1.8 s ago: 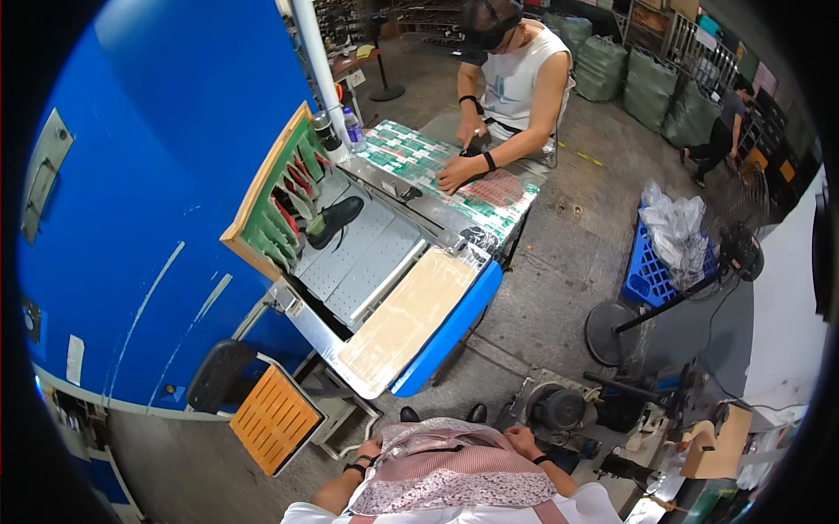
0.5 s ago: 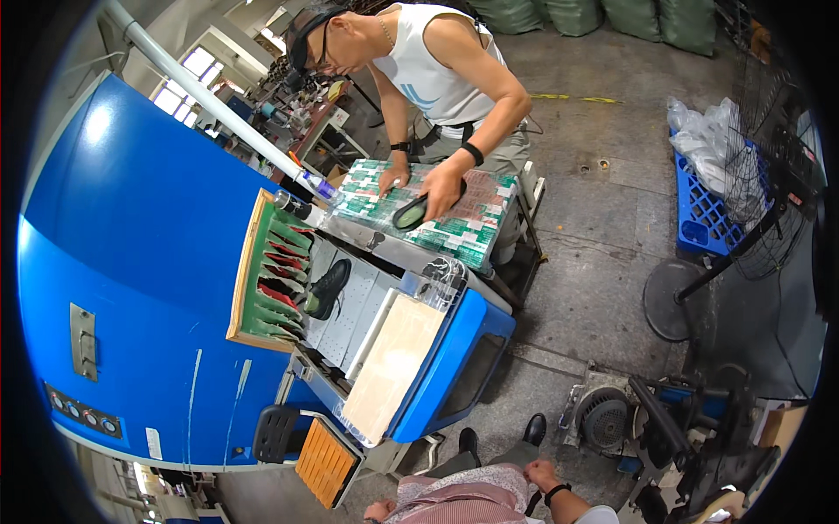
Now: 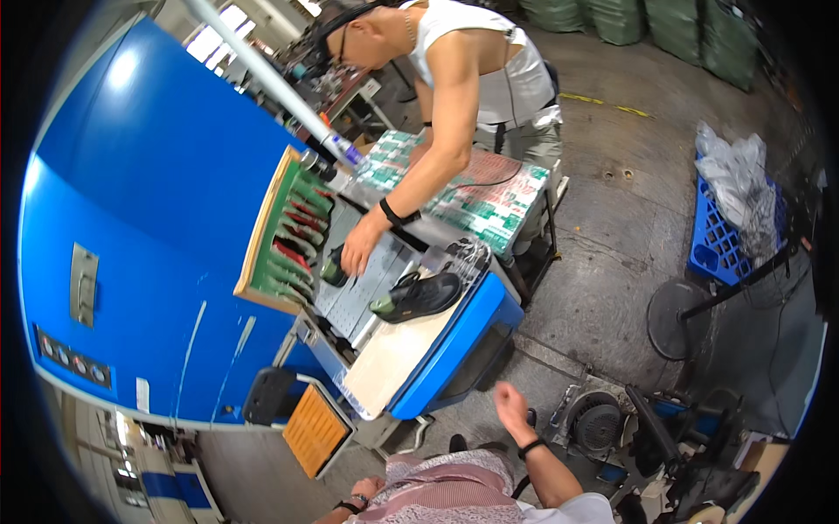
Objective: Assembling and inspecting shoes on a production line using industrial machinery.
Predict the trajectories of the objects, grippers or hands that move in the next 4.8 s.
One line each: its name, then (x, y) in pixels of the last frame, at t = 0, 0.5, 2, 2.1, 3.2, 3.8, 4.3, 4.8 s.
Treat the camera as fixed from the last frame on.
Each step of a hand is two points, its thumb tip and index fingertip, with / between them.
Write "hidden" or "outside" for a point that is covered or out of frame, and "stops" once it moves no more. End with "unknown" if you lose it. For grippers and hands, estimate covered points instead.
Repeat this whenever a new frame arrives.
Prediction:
black shoe: (422, 296) (416, 305) outside outside outside outside outside outside
green shoe last: (384, 305) (405, 300) hidden hidden hidden hidden hidden hidden
left hand: (385, 483)/(382, 483) (398, 501)/(397, 499) outside outside outside outside outside outside
right hand: (498, 393)/(498, 388) (428, 319)/(429, 289) outside outside outside outside outside unknown

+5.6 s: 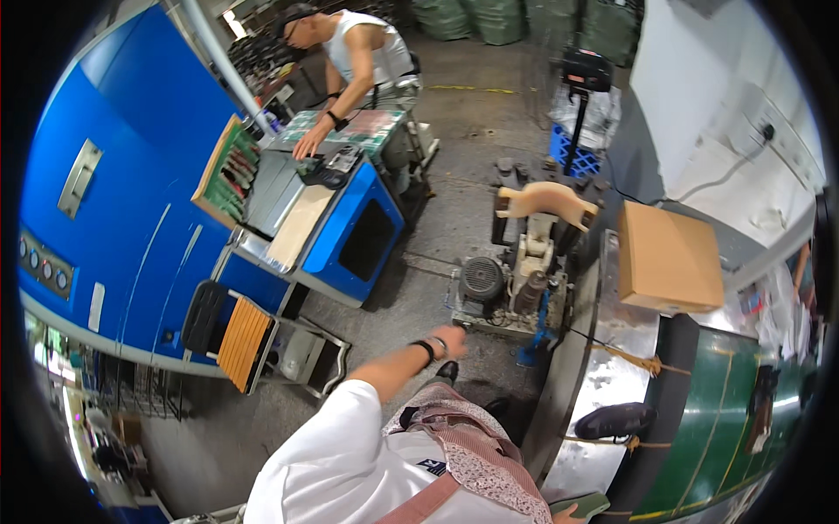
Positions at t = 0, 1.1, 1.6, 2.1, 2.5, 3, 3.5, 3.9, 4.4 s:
black shoe: (336, 169) (323, 179) (465, 278) (539, 298) (539, 297) (544, 303) (542, 304) (460, 338) (476, 364)
green shoe last: (309, 166) (297, 160) (470, 238) (519, 256) hidden hidden hidden (522, 301) (632, 416)
left hand: (463, 349)/(460, 342) (337, 181)/(331, 195) (464, 325)/(484, 318) (539, 296)/(562, 314) (516, 302)/(541, 324) (517, 289)/(545, 310) (513, 287)/(541, 299) (460, 297)/(481, 319) (476, 328)/(484, 334)
right hand: (579, 486)/(590, 492) (501, 429)/(517, 432) (511, 326)/(533, 315) (548, 291)/(598, 271) (520, 290)/(572, 266) (522, 288)/(556, 288) (520, 302)/(566, 295) (522, 300)/(508, 292) (574, 387)/(591, 366)

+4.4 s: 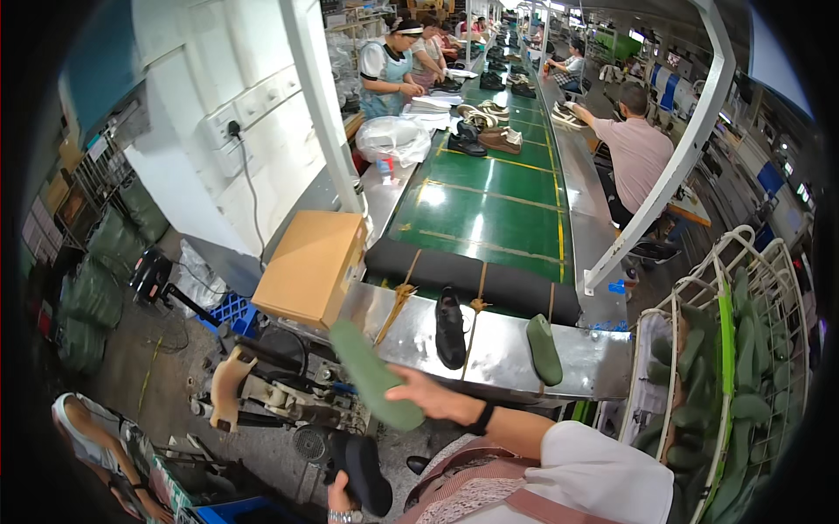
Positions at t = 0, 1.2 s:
black shoe: (450, 329) (479, 298)
green shoe last: (544, 348) (566, 345)
black shoe: (363, 473) (455, 312)
green shoe last: (374, 375) (534, 366)
left hand: (343, 461)/(354, 453) (460, 283)/(448, 287)
right hand: (393, 389)/(382, 368) (518, 363)/(524, 349)

